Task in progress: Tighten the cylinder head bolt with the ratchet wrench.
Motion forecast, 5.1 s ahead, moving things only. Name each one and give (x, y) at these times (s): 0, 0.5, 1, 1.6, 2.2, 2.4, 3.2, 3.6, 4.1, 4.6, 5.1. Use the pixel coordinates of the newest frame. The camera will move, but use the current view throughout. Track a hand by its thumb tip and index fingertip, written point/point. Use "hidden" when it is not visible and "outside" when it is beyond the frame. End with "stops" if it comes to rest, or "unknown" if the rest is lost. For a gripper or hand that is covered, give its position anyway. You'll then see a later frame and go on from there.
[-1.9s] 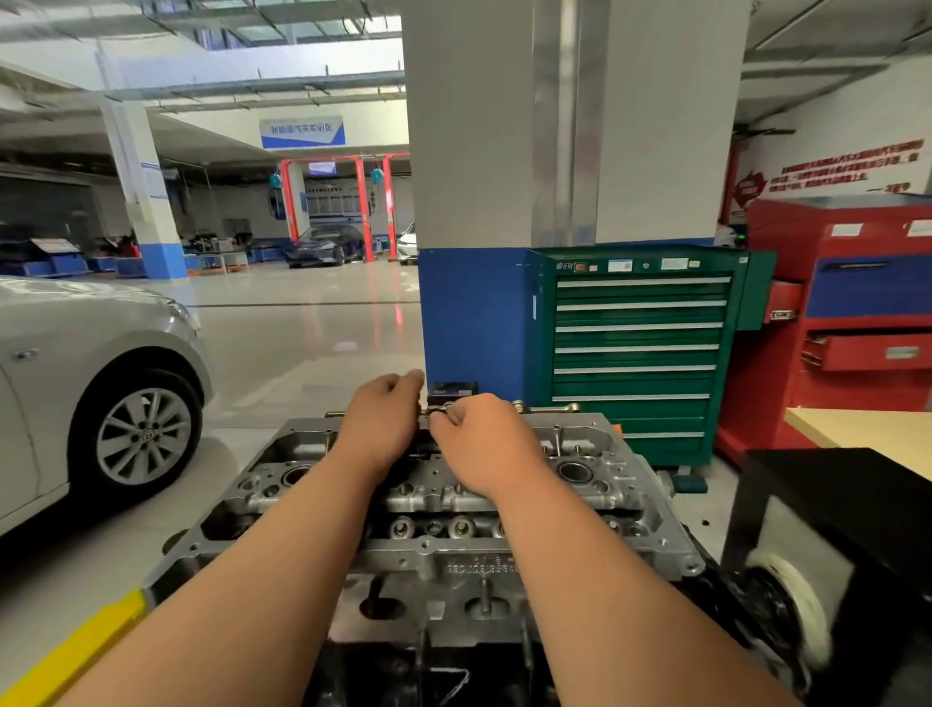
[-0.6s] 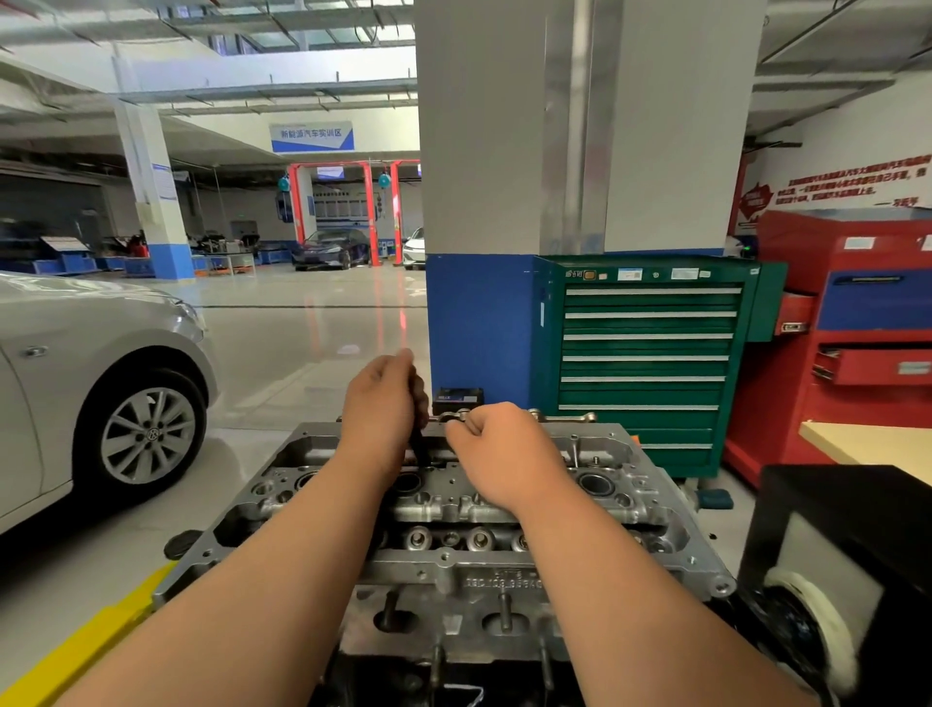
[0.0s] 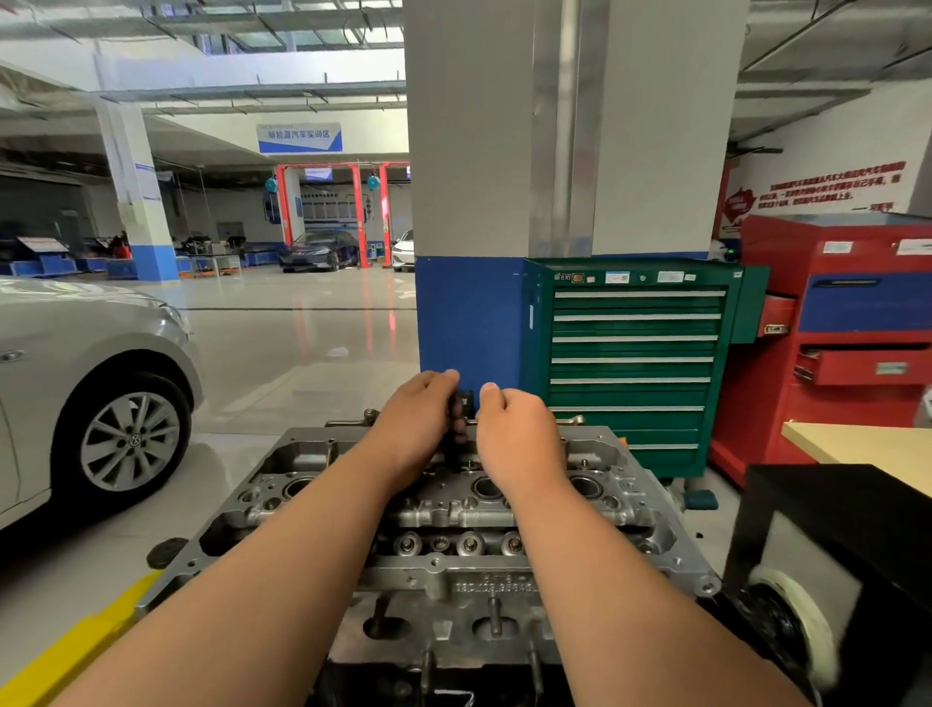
silver socket with long black bit: (456, 418) (435, 426) (465, 423) (443, 413) (464, 405) (471, 402) (517, 421) (528, 387) (526, 410) (539, 405) (538, 405)
left hand: (453, 371)/(457, 401) (419, 356)/(427, 378) (465, 372)/(463, 402) (458, 377)/(447, 395) (459, 365)/(463, 397) (467, 375)/(465, 396) (512, 347)/(502, 372) (551, 350)/(552, 371) (535, 359)/(531, 381) (546, 372)/(542, 386) (547, 376)/(536, 372)
right hand: (491, 381)/(485, 426) (487, 381)/(492, 432) (480, 387)/(483, 434) (461, 410)/(462, 430) (500, 391)/(487, 408) (502, 381)/(492, 411) (607, 384)/(580, 398) (588, 376)/(566, 396) (530, 419)/(513, 423) (528, 424)/(519, 418) (529, 419)/(527, 419)

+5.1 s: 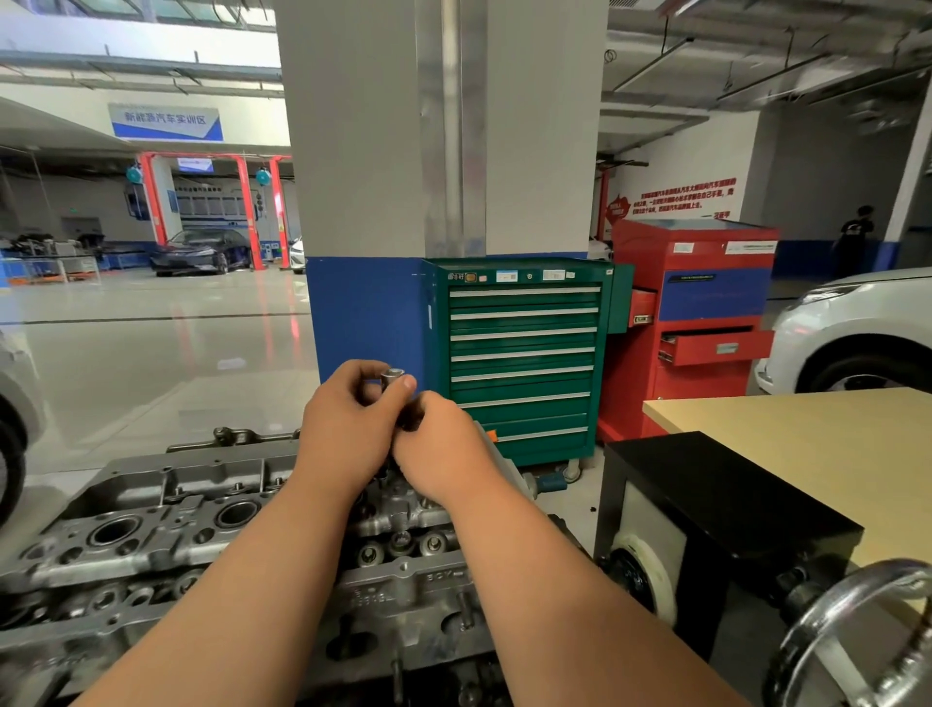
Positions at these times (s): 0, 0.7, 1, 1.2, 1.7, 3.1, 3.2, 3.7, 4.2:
left hand: (407, 376)/(396, 373) (397, 372)/(402, 375) (414, 377)/(392, 389) (393, 371)/(396, 370) (396, 372)/(387, 350) (404, 375)/(378, 343) (417, 378)/(397, 369) (411, 377)/(389, 368) (417, 379)/(397, 384)
right hand: (392, 421)/(392, 421) (394, 432)/(382, 431) (394, 429)/(391, 431) (391, 432)/(383, 438) (395, 430)/(386, 438) (406, 429)/(398, 445) (415, 430)/(406, 440) (409, 432)/(405, 447) (408, 434)/(406, 451)

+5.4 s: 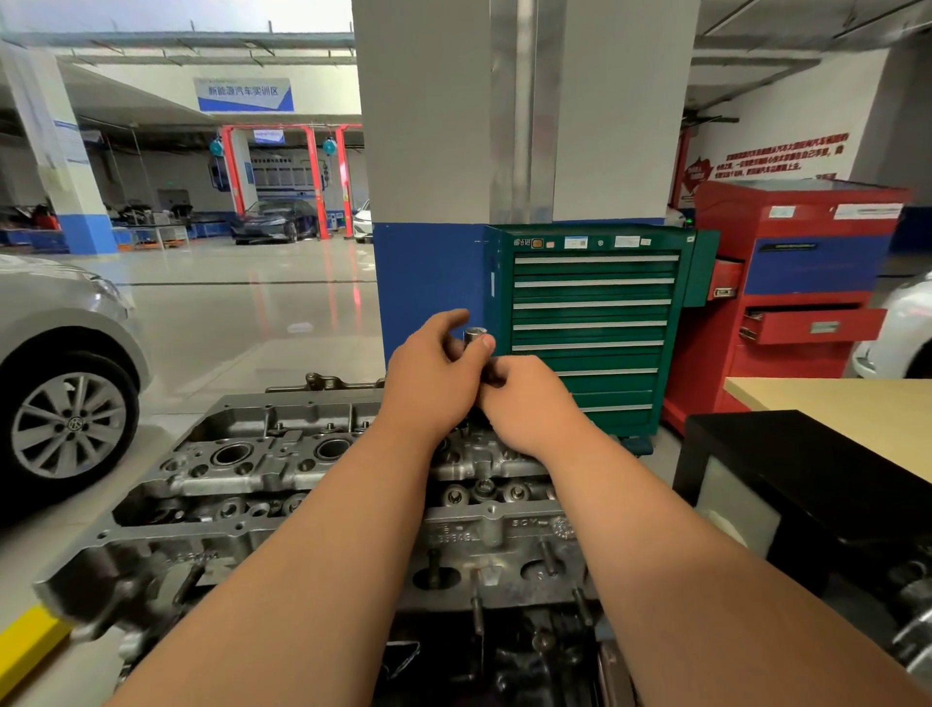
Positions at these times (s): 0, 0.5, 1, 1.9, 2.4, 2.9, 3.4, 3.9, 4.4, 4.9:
left hand: (486, 334)/(477, 321) (489, 333)/(479, 320) (492, 332)/(492, 350) (490, 339)/(481, 350) (489, 341)/(488, 356) (490, 337)/(482, 316) (489, 340)/(477, 319) (499, 343)/(482, 336) (504, 342)/(483, 343) (500, 343)/(479, 354)

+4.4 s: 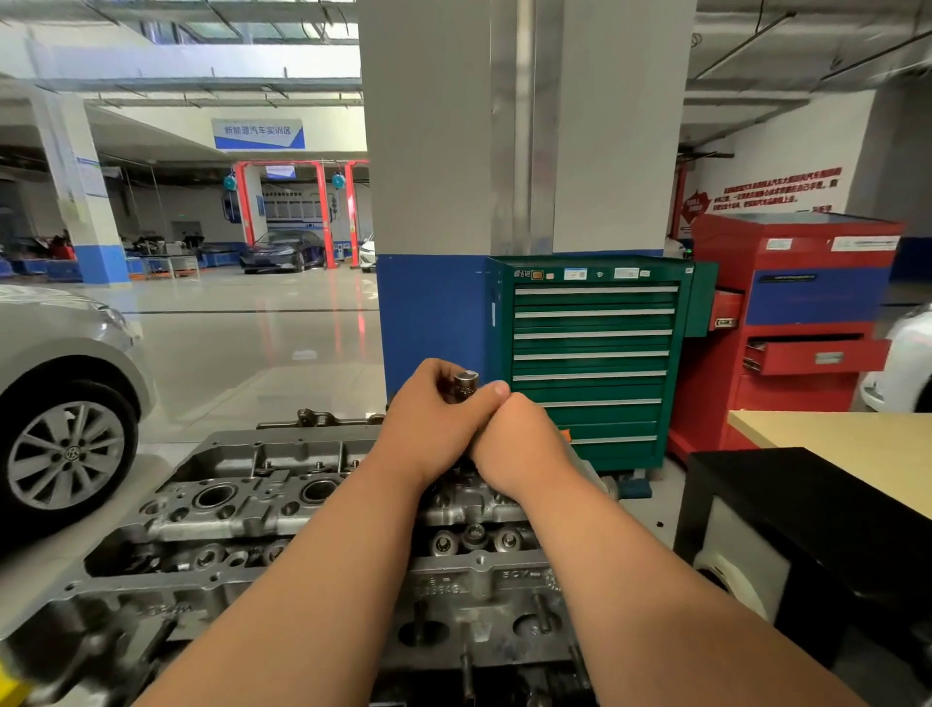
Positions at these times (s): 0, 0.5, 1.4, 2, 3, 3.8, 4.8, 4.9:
silver socket with long black bit: (466, 399) (472, 404) (473, 410) (471, 404) (475, 413) stops
left hand: (496, 380)/(476, 380) (492, 381)/(472, 392) (484, 381)/(478, 390) (495, 379)/(477, 376) (483, 377)/(479, 385) (488, 379)/(475, 354) (494, 380)/(470, 390) (484, 378)/(473, 392)

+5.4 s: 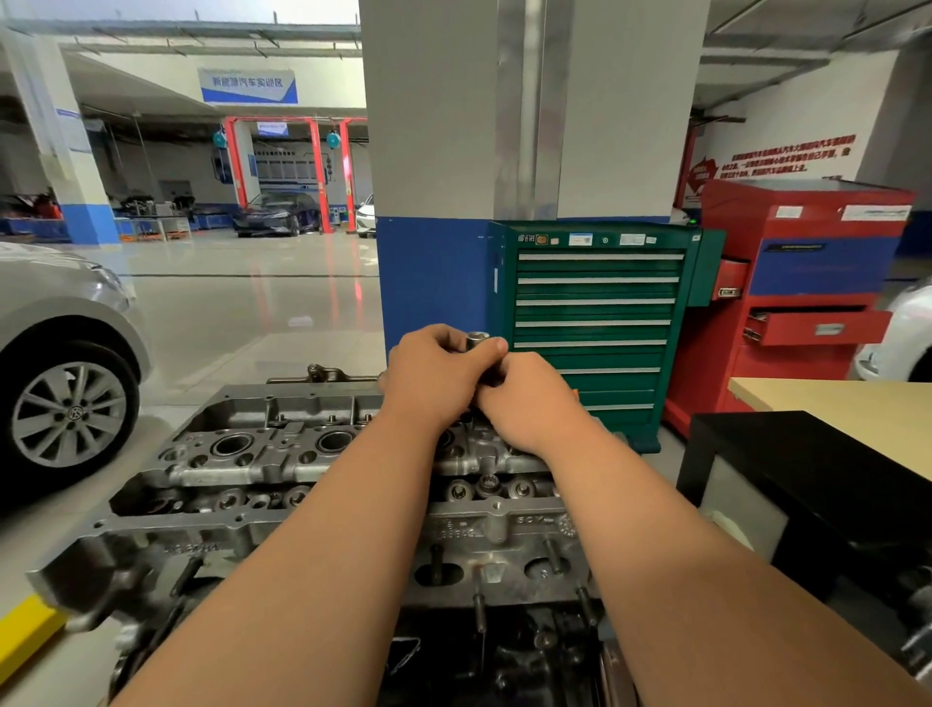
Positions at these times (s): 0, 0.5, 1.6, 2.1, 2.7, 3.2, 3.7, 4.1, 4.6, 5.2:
left hand: (508, 337)/(477, 360) (497, 338)/(488, 349) (502, 341)/(477, 349) (498, 336)/(473, 349) (492, 335)/(487, 351) (498, 339)/(496, 356) (495, 334)/(475, 364) (488, 373)/(467, 389) (482, 376)/(475, 396) (467, 387)/(463, 370)
right hand: (480, 385)/(484, 402) (485, 390)/(483, 403) (484, 395)/(483, 403) (481, 393)/(477, 397) (482, 395)/(482, 406) (486, 393)/(484, 408) (496, 362)/(483, 345) (438, 320)/(479, 328) (435, 323)/(494, 334) (449, 305)/(498, 320)

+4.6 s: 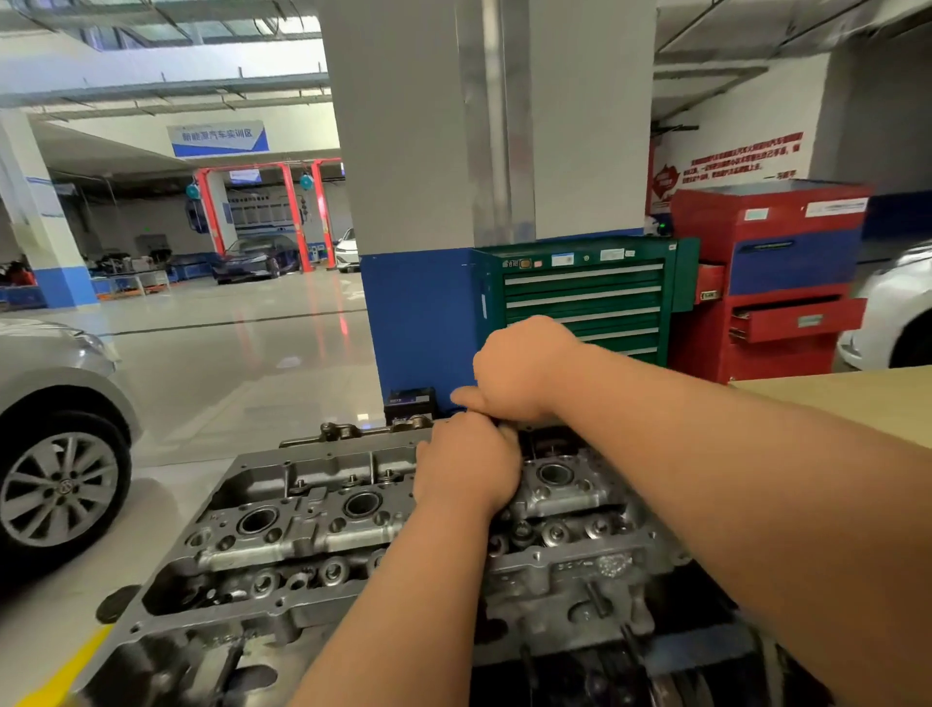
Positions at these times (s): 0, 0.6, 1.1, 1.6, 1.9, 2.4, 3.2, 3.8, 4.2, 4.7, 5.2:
silver socket with long black bit: (497, 415) (497, 417) (529, 477) (536, 474) (505, 475) (507, 505) (520, 487) (524, 477) (520, 463) (515, 445) (531, 469)
left hand: (497, 419)/(493, 439) (486, 433)/(477, 414) (436, 460)/(452, 451) (447, 460)/(458, 465) (451, 461)/(454, 474) (453, 450)/(450, 476) (451, 461)/(454, 472) (447, 462)/(452, 473) (442, 459)/(455, 469) (537, 392)/(540, 429) (550, 418)/(524, 447)
right hand: (447, 373)/(505, 377) (460, 354)/(509, 364) (508, 428)/(525, 433) (536, 431)/(514, 443) (457, 449)/(483, 443) (460, 414)/(472, 457) (481, 378)/(486, 428) (485, 419)/(459, 409) (490, 366)/(496, 428) (597, 339)/(565, 369) (596, 381)/(570, 425)

